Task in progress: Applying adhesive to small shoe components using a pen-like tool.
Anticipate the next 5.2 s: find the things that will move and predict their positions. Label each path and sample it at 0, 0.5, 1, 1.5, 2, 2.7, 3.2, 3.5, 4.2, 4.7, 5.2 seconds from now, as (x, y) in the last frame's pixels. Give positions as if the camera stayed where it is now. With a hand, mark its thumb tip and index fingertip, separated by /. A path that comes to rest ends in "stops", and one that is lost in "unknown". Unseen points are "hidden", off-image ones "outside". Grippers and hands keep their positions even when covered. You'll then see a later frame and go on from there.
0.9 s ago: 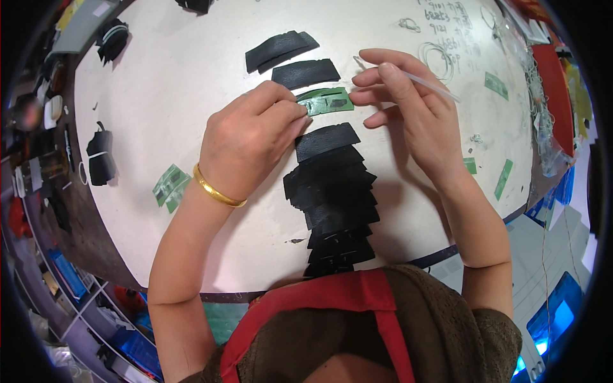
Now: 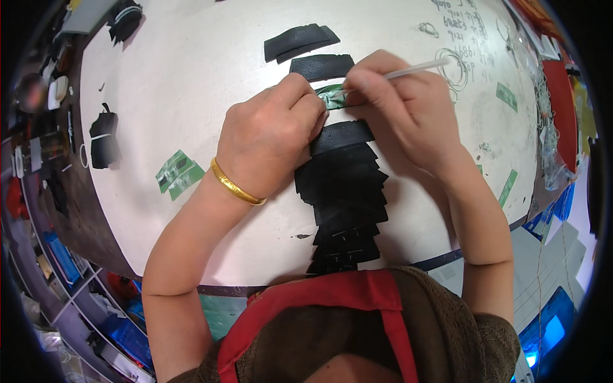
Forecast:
green plastic template: (337, 97) (338, 97) (348, 125) (351, 126) (334, 94) (329, 95) (326, 95) (335, 94) (336, 94) (335, 87) (325, 90)
thin translucent pen tool: (395, 75) (393, 105) (371, 70) (391, 84) (412, 65) (374, 72) (372, 95) (390, 79) (415, 51) (410, 52) (363, 68)
black leather piece: hidden hidden (345, 118) (345, 132) (344, 147) stops
black leather piece: (323, 67) (323, 67) (324, 69) (332, 95) (341, 126) stops
left hand: (314, 113)/(314, 108) (315, 114)/(311, 112) (322, 141)/(319, 139) (320, 141)/(321, 137) (310, 114)/(308, 106) (312, 110)/(306, 108) (310, 113)/(306, 112) (312, 111)/(306, 110) (308, 118)/(308, 108) (307, 104)/(305, 96) (309, 102)/(307, 94)
right hand: (353, 74)/(348, 83) (347, 92)/(356, 90) (346, 63)/(345, 51) (364, 75)/(357, 60) (392, 52)/(364, 60) (340, 73)/(342, 80) (334, 91)/(338, 89) (346, 79)/(350, 82) (401, 37)/(372, 47) (395, 38)/(369, 52) (328, 72)/(333, 70)

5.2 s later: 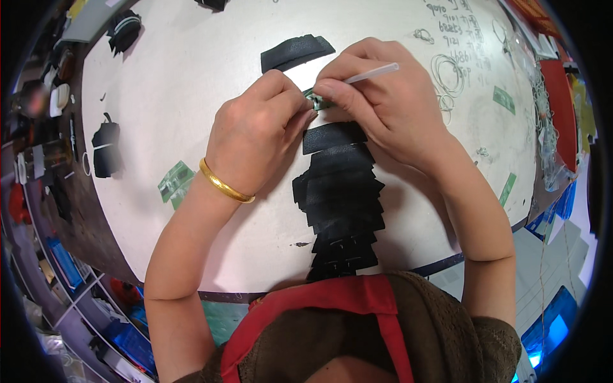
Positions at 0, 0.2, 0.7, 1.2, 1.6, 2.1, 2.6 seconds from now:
green plastic template: (321, 100) (333, 95) (331, 95) (337, 121) (339, 129) (330, 92) (330, 90)
thin translucent pen tool: (356, 79) (373, 64) (395, 71) (329, 36) (366, 64) (405, 57) (401, 58)
black leather piece: (292, 51) (292, 51) (292, 51) (291, 53) (312, 84) (330, 83) hidden
black leather piece: (306, 56) (306, 56) (306, 56) (293, 66) (308, 51) stops
left hand: (306, 112)/(304, 104) (306, 111)/(304, 102) (309, 111)/(305, 106) (311, 137)/(309, 132) (312, 148)/(312, 142) (301, 111)/(300, 106) (305, 113)/(305, 106)
right hand: (322, 84)/(327, 81) (335, 65)/(352, 71) (348, 76)/(355, 82) (313, 40)/(307, 25) (333, 73)/(324, 64) (383, 44)/(359, 44) (376, 43)/(354, 47)

